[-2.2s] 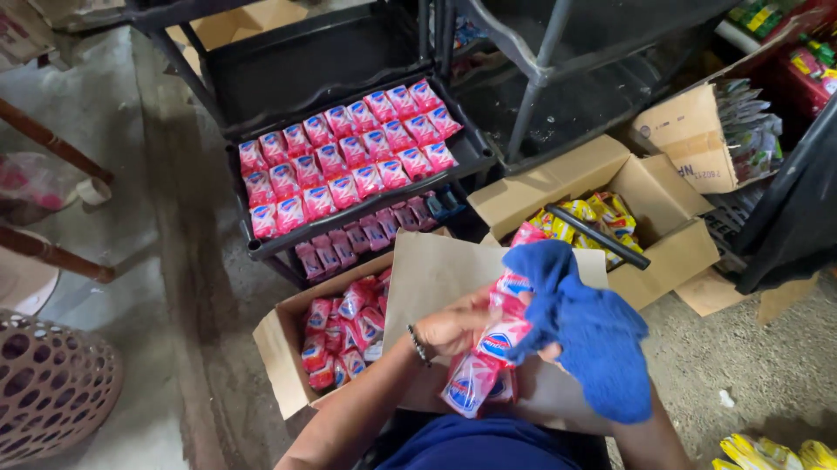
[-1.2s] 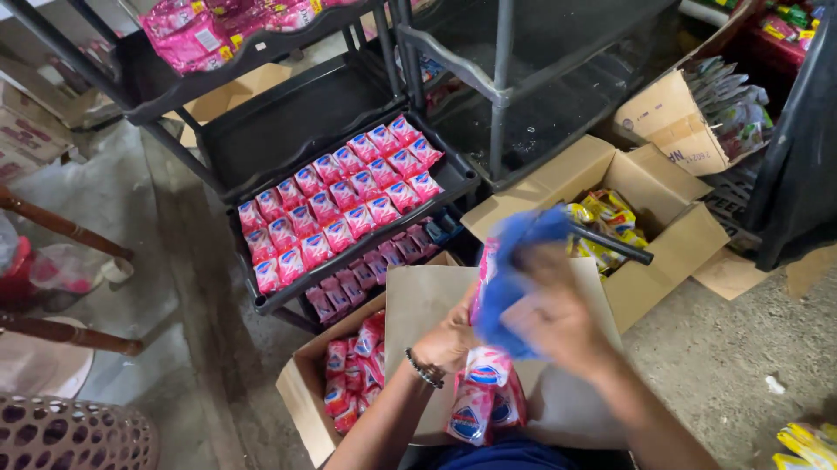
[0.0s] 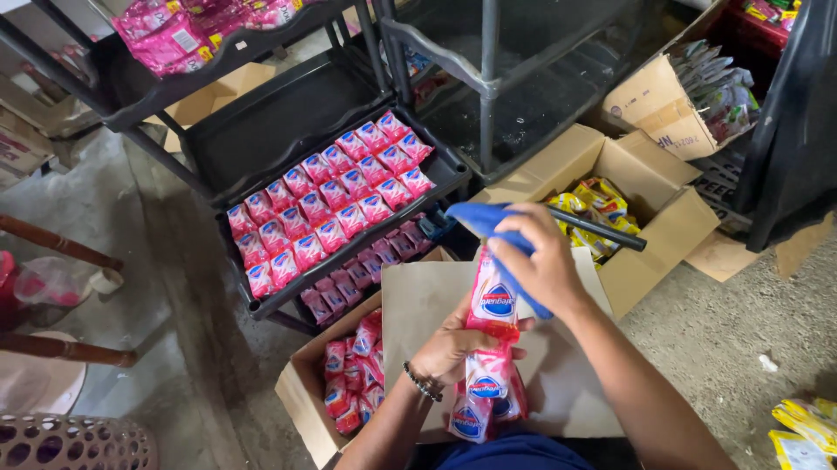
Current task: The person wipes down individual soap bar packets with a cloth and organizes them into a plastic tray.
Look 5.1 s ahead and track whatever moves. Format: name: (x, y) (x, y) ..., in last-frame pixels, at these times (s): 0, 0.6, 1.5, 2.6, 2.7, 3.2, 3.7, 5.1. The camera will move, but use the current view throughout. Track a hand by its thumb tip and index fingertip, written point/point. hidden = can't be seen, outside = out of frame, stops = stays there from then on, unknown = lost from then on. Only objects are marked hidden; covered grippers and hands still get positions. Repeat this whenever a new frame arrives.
blue cloth: (506, 248) (537, 241) (529, 284) (529, 291) (531, 297) (548, 343) (527, 362) (545, 321)
strip of pink soap packets: (489, 342) (476, 337) (478, 345) (480, 346) (481, 344) (472, 338) (470, 338) (478, 346)
left hand: (498, 345)/(503, 275) (466, 283)/(480, 258) (468, 284)/(488, 282) (466, 287)/(485, 284) (461, 283)/(481, 282) (430, 269)/(450, 274) (421, 272)/(445, 268) (509, 320)/(497, 298)
right hand: (491, 248)/(500, 235) (535, 234)/(532, 212) (513, 285)/(512, 270) (516, 285)/(517, 278) (519, 284)/(521, 279) (510, 332)/(510, 316) (495, 327)/(504, 326) (521, 301)/(513, 281)

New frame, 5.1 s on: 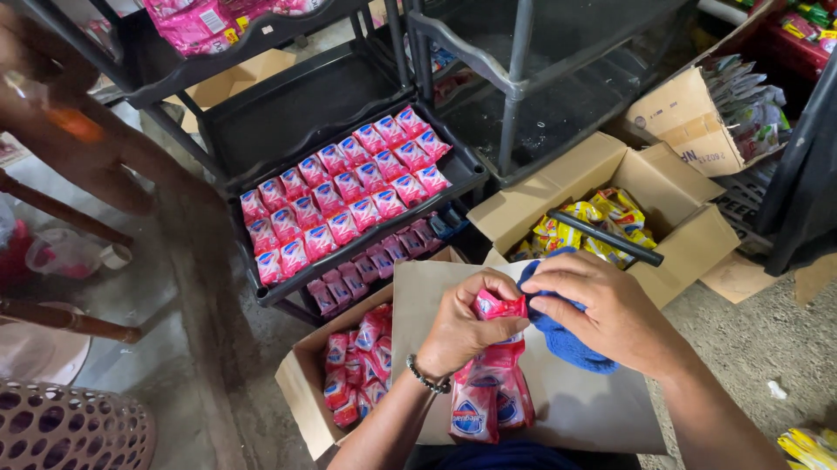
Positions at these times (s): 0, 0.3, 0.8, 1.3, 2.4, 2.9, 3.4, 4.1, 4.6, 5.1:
blue cloth: (562, 329) (561, 334) (555, 314) (562, 337) (511, 252) (442, 256) (433, 297) (503, 239) (434, 303) (513, 270)
strip of pink soap packets: (492, 350) (491, 351) (498, 348) (497, 347) (458, 352) (460, 358) (461, 367) (455, 347) (464, 350) (466, 351)
left hand: (524, 325)/(512, 303) (529, 326)/(511, 310) (514, 301)/(511, 297) (503, 290)/(502, 303) (455, 316)/(453, 276) (406, 294)/(464, 280) (410, 293)/(461, 283) (441, 318)/(463, 287) (443, 285)/(462, 284) (472, 332)/(482, 306)
right hand: (539, 307)/(531, 287) (532, 311)/(534, 297) (535, 286)/(536, 276) (526, 307)/(522, 298) (527, 233)/(529, 217) (442, 262)/(440, 249) (435, 330)/(430, 295) (509, 226)/(509, 207) (451, 340)/(434, 314) (509, 259)/(511, 238)

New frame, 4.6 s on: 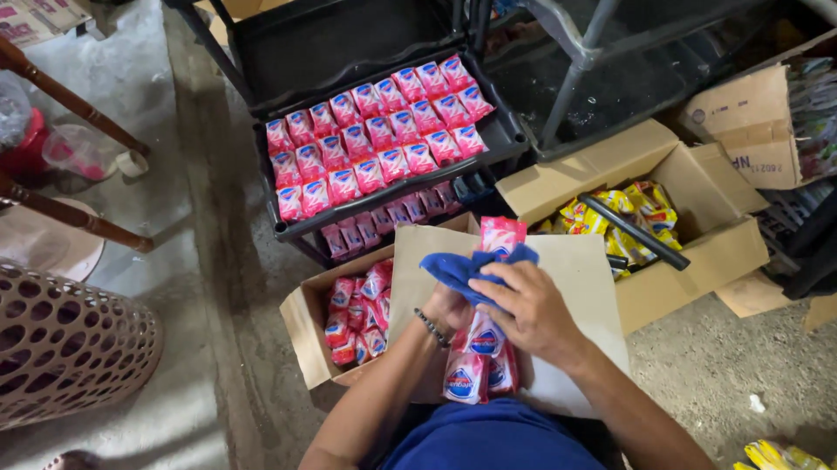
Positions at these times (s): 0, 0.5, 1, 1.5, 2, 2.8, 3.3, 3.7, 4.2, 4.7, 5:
blue cloth: (473, 272) (559, 251) (503, 264) (519, 266) (526, 253) (517, 252) (524, 279) (531, 262) (497, 264) (513, 259) (485, 309)
strip of pink soap packets: (485, 320) (488, 322) (494, 334) (492, 332) (493, 326) (499, 327) (496, 329) (497, 324) (493, 330) (494, 334) (491, 323)
left hand: (475, 253)/(495, 255) (499, 305)/(513, 281) (506, 326)/(522, 299) (501, 313)/(515, 293) (505, 308)/(516, 295) (507, 328)/(521, 293) (497, 320)/(518, 279) (467, 244)/(518, 254) (445, 241)/(509, 253) (443, 247)/(519, 258) (436, 243)/(517, 256)
right hand: (484, 311)/(472, 282) (557, 240)/(563, 218) (495, 272)/(494, 251) (511, 262)/(516, 247) (517, 266)/(518, 250) (507, 271)/(504, 253) (521, 277)/(523, 256) (533, 271)/(534, 251) (497, 302)/(490, 283) (511, 277)/(512, 256) (488, 352)/(474, 336)

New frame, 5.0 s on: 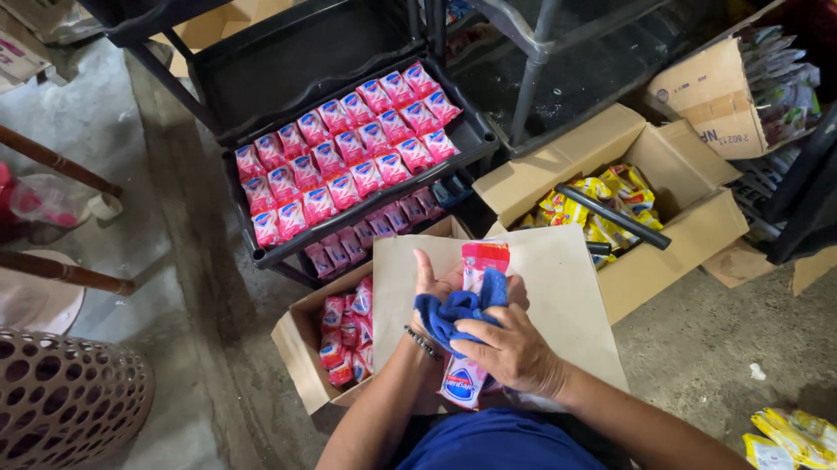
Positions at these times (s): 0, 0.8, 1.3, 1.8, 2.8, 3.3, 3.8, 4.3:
blue cloth: (464, 313) (498, 245) (542, 246) (519, 249) (522, 241) (530, 238) (468, 284) (564, 281)
left hand: (411, 253)/(493, 256) (435, 252)/(489, 259) (475, 283)/(486, 263) (482, 293)/(483, 271) (484, 301)/(488, 269) (483, 301)/(488, 272) (419, 236)/(488, 247) (416, 234)/(485, 241)
right hand: (473, 357)/(456, 342) (493, 260)/(494, 236) (553, 232)/(549, 218) (524, 241)/(526, 221) (510, 263)/(515, 232) (519, 250)/(527, 218) (467, 333)/(455, 316) (569, 251)/(536, 248)

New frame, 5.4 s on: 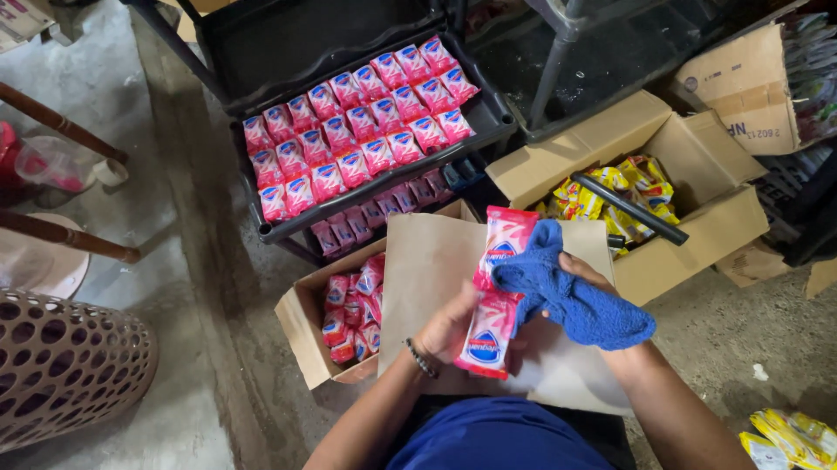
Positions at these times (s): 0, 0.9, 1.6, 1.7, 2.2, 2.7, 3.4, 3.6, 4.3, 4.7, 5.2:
blue cloth: (565, 290) (463, 286) (458, 259) (455, 261) (436, 336) (435, 276) (487, 237) (502, 244) (525, 242) (466, 268) (457, 275)
strip of pink soap packets: (497, 295) (480, 318) (471, 321) (471, 323) (457, 286) (461, 314) (463, 304) (467, 306) (471, 285) (479, 298) (485, 307)
left hand: (456, 277)/(517, 293) (431, 273)/(495, 270) (415, 281)/(499, 291) (411, 281)/(494, 288) (401, 274)/(486, 277) (399, 270)/(473, 268) (432, 277)/(486, 284) (456, 294)/(473, 294) (428, 252)/(486, 256) (413, 249)/(481, 253) (415, 260)/(471, 260)
right hand: (567, 256)/(535, 257) (473, 308)/(460, 277) (462, 279)/(454, 253) (457, 281)/(453, 254) (456, 364)/(437, 350) (443, 293)/(438, 267) (482, 246)/(485, 222) (499, 238)/(505, 215) (524, 230)/(533, 210) (477, 295)/(475, 269) (468, 292)/(460, 274)

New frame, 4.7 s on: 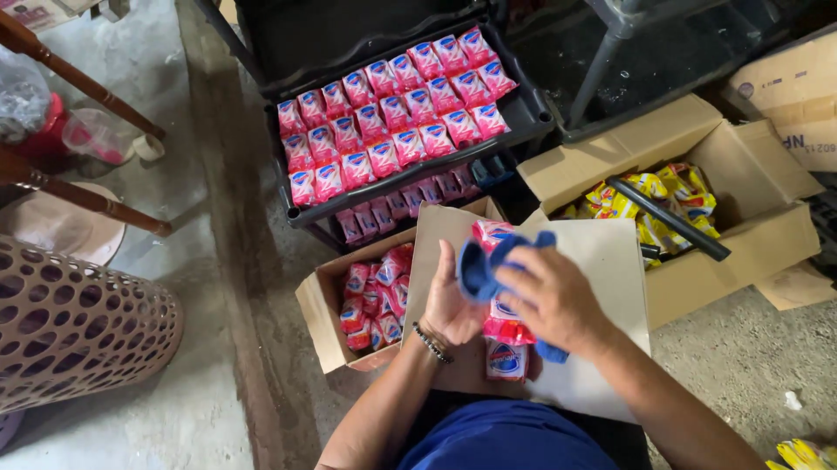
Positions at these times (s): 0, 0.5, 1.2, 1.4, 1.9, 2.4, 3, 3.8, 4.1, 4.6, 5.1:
blue cloth: (494, 270) (483, 276) (511, 328) (527, 286) (557, 249) (553, 249) (544, 253) (576, 293) (591, 343) (595, 343) (575, 400)
strip of pink soap packets: (504, 300) (508, 310) (498, 285) (496, 303) (496, 297) (502, 299) (515, 307) (517, 282) (526, 280) (538, 274) (516, 320)
left hand: (439, 245)/(510, 255) (440, 257)/(497, 260) (456, 263)/(507, 270) (485, 293)/(499, 283) (499, 308)/(509, 281) (512, 316)/(514, 290) (513, 288)/(526, 292) (489, 240)/(533, 247) (495, 212)/(553, 237) (516, 207)/(558, 224) (513, 247)/(547, 260)
right hand: (503, 299)/(504, 272) (494, 294)/(487, 275) (524, 348)/(516, 316) (527, 304)/(523, 277) (559, 250)/(566, 223) (556, 250)/(563, 221) (548, 254)/(553, 222) (579, 297)/(582, 255) (598, 353)/(559, 281) (604, 359)/(563, 304) (585, 425)/(538, 368)

